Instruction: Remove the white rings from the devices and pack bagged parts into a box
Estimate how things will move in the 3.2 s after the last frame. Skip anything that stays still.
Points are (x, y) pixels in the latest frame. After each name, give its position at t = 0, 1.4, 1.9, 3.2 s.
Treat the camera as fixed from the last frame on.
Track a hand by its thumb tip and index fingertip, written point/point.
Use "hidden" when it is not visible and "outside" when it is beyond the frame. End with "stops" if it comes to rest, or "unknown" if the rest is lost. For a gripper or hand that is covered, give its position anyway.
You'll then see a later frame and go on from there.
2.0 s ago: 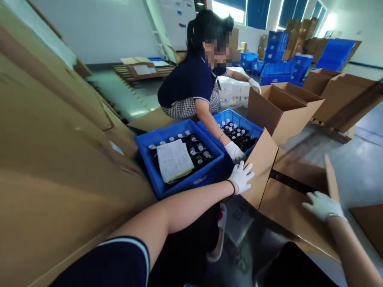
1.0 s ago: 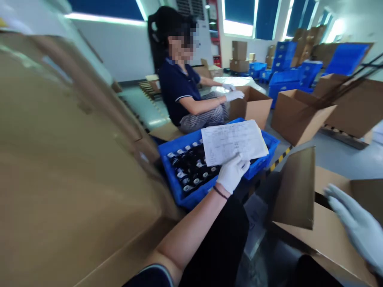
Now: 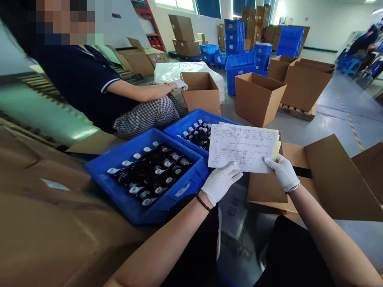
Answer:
white paper forms: (244, 148) (135, 181) stops
cardboard box with flaps: (296, 177) (284, 171) (281, 171) (285, 184)
left hand: (233, 164)/(237, 157) (219, 157)/(218, 144) (239, 184)/(243, 178) (234, 160)/(229, 159)
right hand: (264, 159)/(263, 153) (257, 180)/(256, 170) (290, 169)/(294, 174) (279, 223)/(279, 211)

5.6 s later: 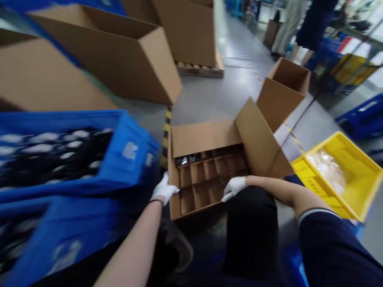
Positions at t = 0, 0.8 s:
cardboard box with flaps: (209, 171) (205, 165)
cardboard grid divider: (209, 179) (205, 173)

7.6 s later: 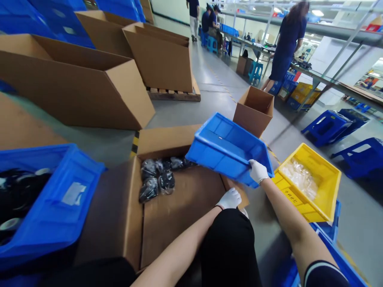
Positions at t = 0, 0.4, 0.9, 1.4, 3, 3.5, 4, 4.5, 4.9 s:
cardboard box with flaps: (180, 199) (182, 199) (187, 195) (175, 205) (183, 189) stops
empty blue plastic bin: hidden (236, 154) (237, 156) (168, 134) hidden hidden (64, 159) stops
blue bin of packets and small parts: hidden hidden hidden hidden outside outside outside (265, 275) (265, 275)
left hand: (239, 203)/(238, 202) (246, 200)/(237, 197) (228, 201)/(225, 192) (135, 245)/(131, 235) unknown

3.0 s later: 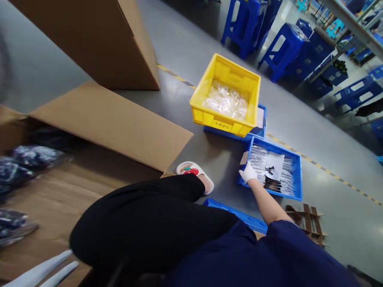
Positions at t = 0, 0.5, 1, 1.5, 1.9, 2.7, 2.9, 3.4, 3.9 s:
blue bin of packets and small parts: (274, 170) (262, 172) (247, 187) (146, 259) stops
right hand: (241, 169)/(247, 164) (228, 179)/(233, 177) (214, 178)/(221, 182) (58, 184)/(65, 166) (17, 182)/(7, 159) unknown

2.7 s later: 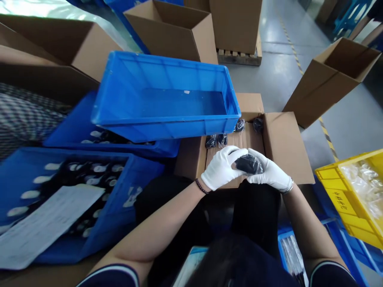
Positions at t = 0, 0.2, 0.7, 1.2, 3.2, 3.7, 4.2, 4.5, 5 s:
black part in clear bag: (248, 164) (241, 164) (235, 160) (239, 164) hidden hidden (189, 179) (207, 171) (215, 170)
left hand: (246, 169)/(247, 153) (244, 172)/(240, 153) (238, 172)/(233, 145) (238, 175)/(232, 145) unknown

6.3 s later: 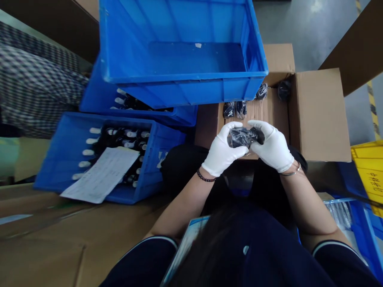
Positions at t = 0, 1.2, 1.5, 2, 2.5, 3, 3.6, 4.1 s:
left hand: (248, 149)/(243, 126) (247, 149)/(247, 122) (246, 151)/(248, 127) (248, 152)/(247, 126) (254, 152)/(251, 132) (251, 151)/(244, 129) (246, 145)/(239, 118) (248, 151)/(241, 117)
right hand: (255, 142)/(247, 124) (253, 145)/(254, 123) (256, 146)/(250, 129) (253, 149)/(249, 128) (255, 146)/(252, 127) (256, 143)/(251, 133) (258, 137)/(256, 121) (252, 140)/(250, 120)

